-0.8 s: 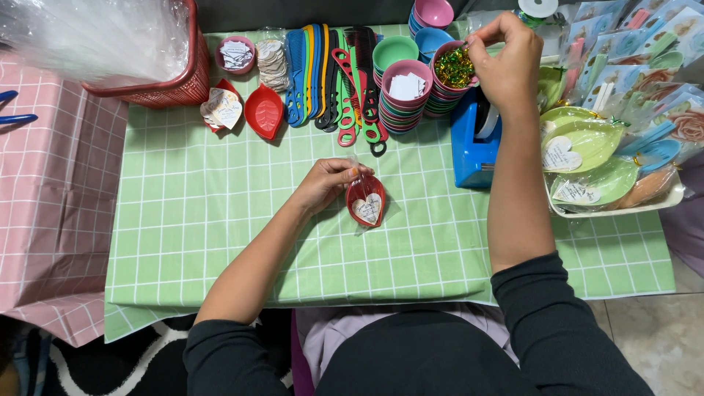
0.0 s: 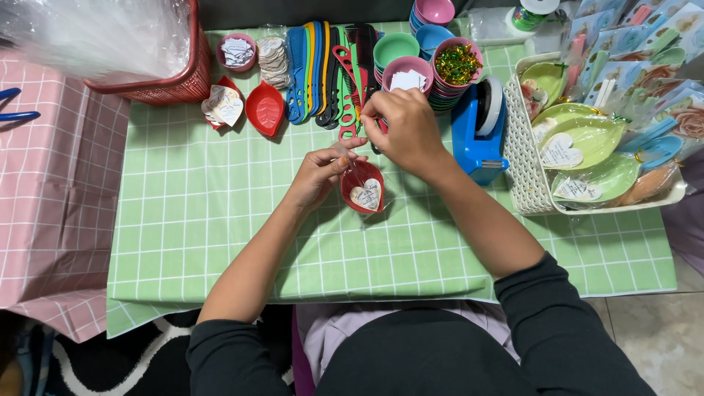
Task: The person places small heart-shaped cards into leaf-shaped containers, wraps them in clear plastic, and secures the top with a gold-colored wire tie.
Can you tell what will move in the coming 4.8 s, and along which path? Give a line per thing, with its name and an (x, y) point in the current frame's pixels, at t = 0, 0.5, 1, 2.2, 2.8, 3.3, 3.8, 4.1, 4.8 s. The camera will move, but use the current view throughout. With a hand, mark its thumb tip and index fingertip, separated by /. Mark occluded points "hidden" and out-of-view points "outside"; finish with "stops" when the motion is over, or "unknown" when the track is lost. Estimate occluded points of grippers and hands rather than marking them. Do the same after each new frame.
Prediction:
plastic-wrapped red leaf dish with heart card: (362, 187) (360, 184) (357, 182) (352, 175) (352, 181) (352, 189) (349, 178) (345, 175) (343, 174)
gold wire twist tie: (390, 102) (344, 139) (341, 142) hidden (338, 157) (343, 166) (346, 152) (344, 147) (345, 144)
left hand: (350, 159)/(355, 157) (350, 151)/(353, 151) (340, 146)/(347, 147) (334, 145)/(333, 143) (343, 152)/(332, 141) (353, 171)/(337, 148) (344, 151)/(330, 133) (339, 146)/(337, 136) (338, 146)/(341, 148)
right hand: (366, 118)/(369, 116) (350, 138)/(347, 131) (350, 145)/(349, 142) (338, 148)/(337, 146) (338, 161)/(340, 140) (341, 180)/(342, 165) (349, 156)/(349, 145) (347, 153)/(347, 145) (346, 148)/(346, 139)

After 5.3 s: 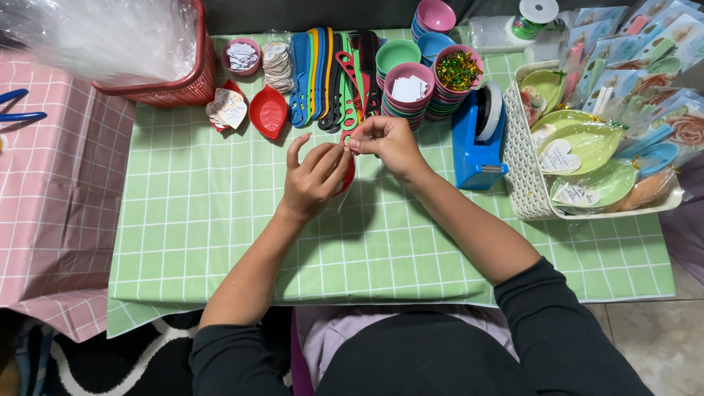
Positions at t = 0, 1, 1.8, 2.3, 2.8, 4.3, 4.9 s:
plastic-wrapped red leaf dish with heart card: (343, 176) (340, 169) (345, 178) (343, 183) (343, 185) (661, 45) (584, 92)
gold wire twist tie: (347, 143) (344, 145) (343, 154) (344, 156) (349, 157) hidden hidden
left hand: (341, 152)/(351, 152) (340, 148)/(338, 143) (343, 151)/(349, 143) (348, 158)/(348, 153) (350, 158)/(345, 158) (378, 188)/(383, 164) (375, 189)/(381, 170)
right hand: (347, 144)/(350, 134) (342, 142)/(344, 135) (342, 148)/(344, 148) (340, 149)/(341, 147) (343, 146)/(341, 145) outside (597, 67)/(621, 59)

